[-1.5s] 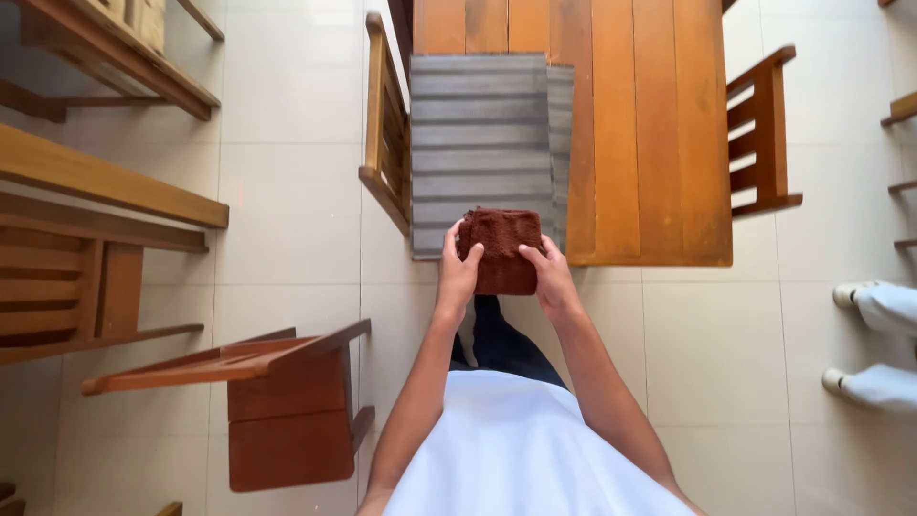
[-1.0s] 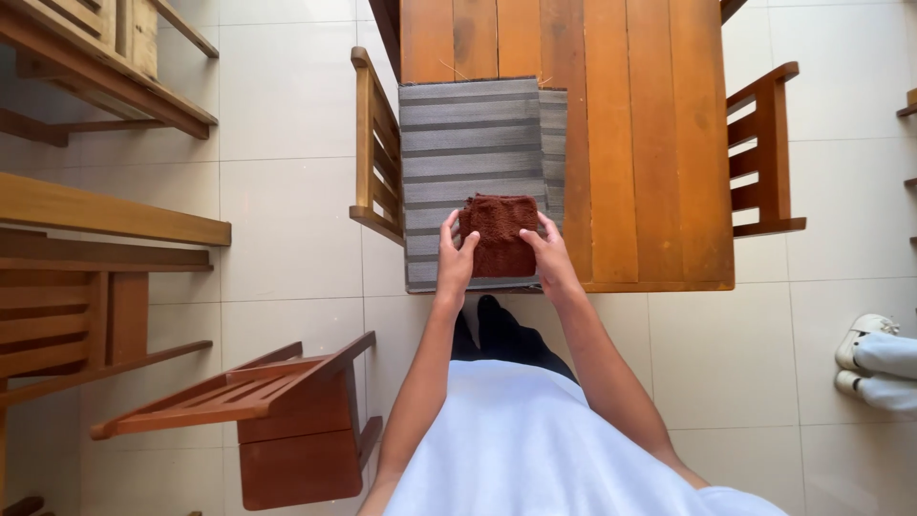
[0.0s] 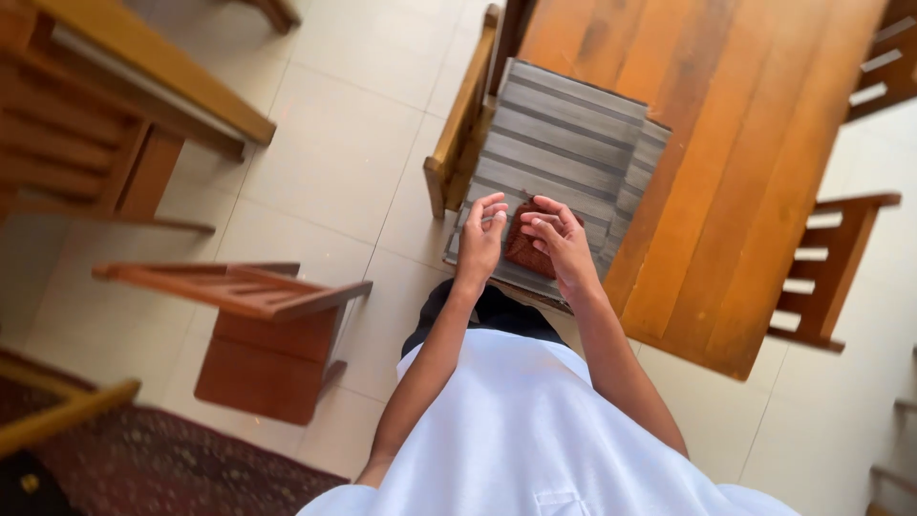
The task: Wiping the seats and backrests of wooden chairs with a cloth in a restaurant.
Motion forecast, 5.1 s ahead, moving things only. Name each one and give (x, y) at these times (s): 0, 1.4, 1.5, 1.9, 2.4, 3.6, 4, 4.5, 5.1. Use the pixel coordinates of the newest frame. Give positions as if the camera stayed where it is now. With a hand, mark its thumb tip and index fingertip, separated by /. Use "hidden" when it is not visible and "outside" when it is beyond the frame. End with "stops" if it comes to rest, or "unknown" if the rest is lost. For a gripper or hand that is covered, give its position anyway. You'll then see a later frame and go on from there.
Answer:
left hand: (500, 212)/(502, 196) (229, 348)/(222, 335) (216, 357)/(206, 346) (174, 346)/(161, 340) (83, 320)/(72, 325) (124, 369)/(130, 379) (211, 325)/(229, 336) (242, 290)/(234, 297) (234, 289)/(241, 297)
right hand: (536, 221)/(535, 201) (213, 322)/(200, 312) (198, 330)/(186, 321) (118, 324)/(109, 320) (2, 306)/(0, 318) (37, 354)/(51, 366) (116, 339)/(120, 354) (182, 286)/(188, 296) (172, 279)/(204, 306)

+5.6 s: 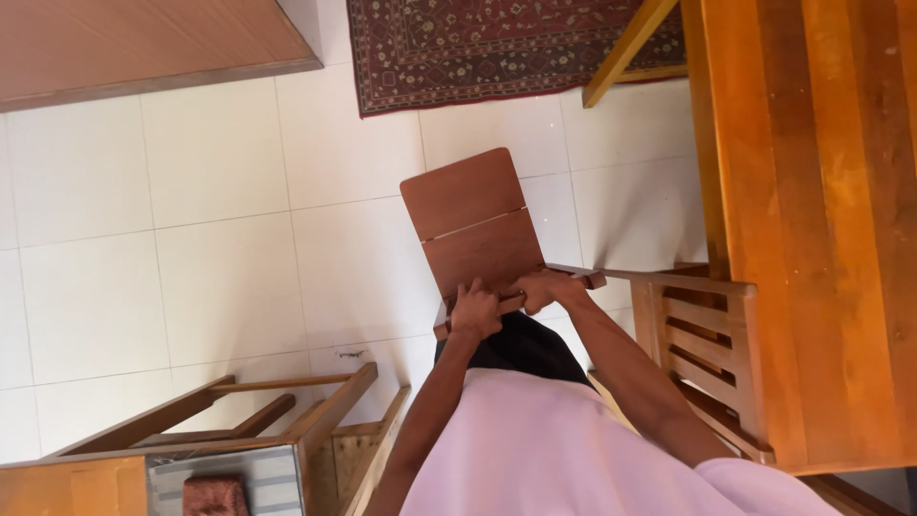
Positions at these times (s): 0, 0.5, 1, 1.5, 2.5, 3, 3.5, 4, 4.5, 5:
reddish-brown wooden chair with split seat: (481, 247) (568, 240) (600, 232) (596, 224) (596, 190) (617, 131) (617, 122) (606, 143) (647, 88) (670, 47)
left hand: (492, 316)/(491, 305) (548, 288)/(546, 287) (568, 254)/(574, 252) (557, 240)/(559, 241) (555, 178)/(560, 179) (568, 107)/(573, 110) (598, 57)/(594, 55) (574, 64)/(573, 78) (619, 5)/(607, 30) outside
right hand: (535, 309)/(507, 298) (584, 312)/(573, 284) (597, 288)/(599, 264) (591, 279)/(588, 263) (561, 200)/(573, 191) (571, 123)/(583, 125) (615, 182)/(634, 202) (599, 216)/(591, 214) (636, 151)/(628, 148) (715, 103)/(688, 102)

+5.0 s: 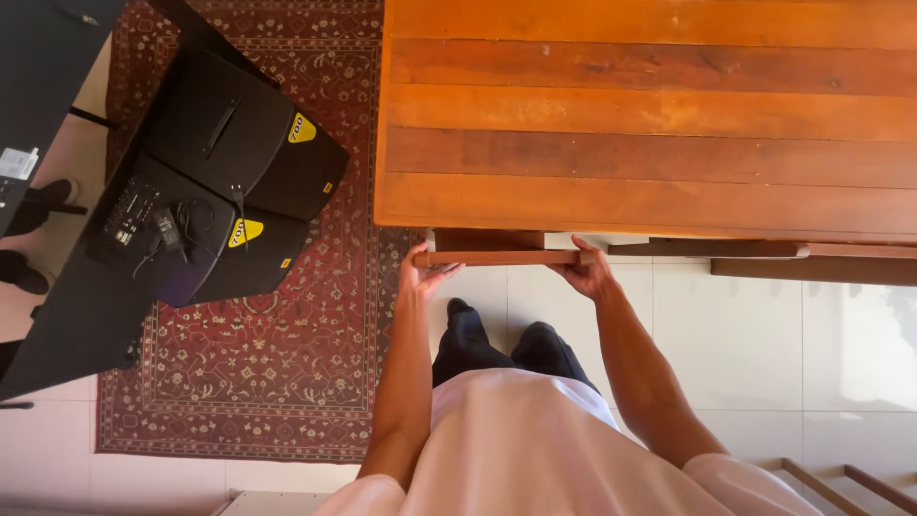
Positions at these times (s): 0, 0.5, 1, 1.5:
left hand: (426, 244)/(443, 244) (404, 233)/(434, 231) (408, 207)/(436, 218) (402, 235)/(405, 240)
right hand: (574, 235)/(553, 245) (574, 231)/(542, 237) (573, 215)/(546, 218) (589, 239)/(563, 242)

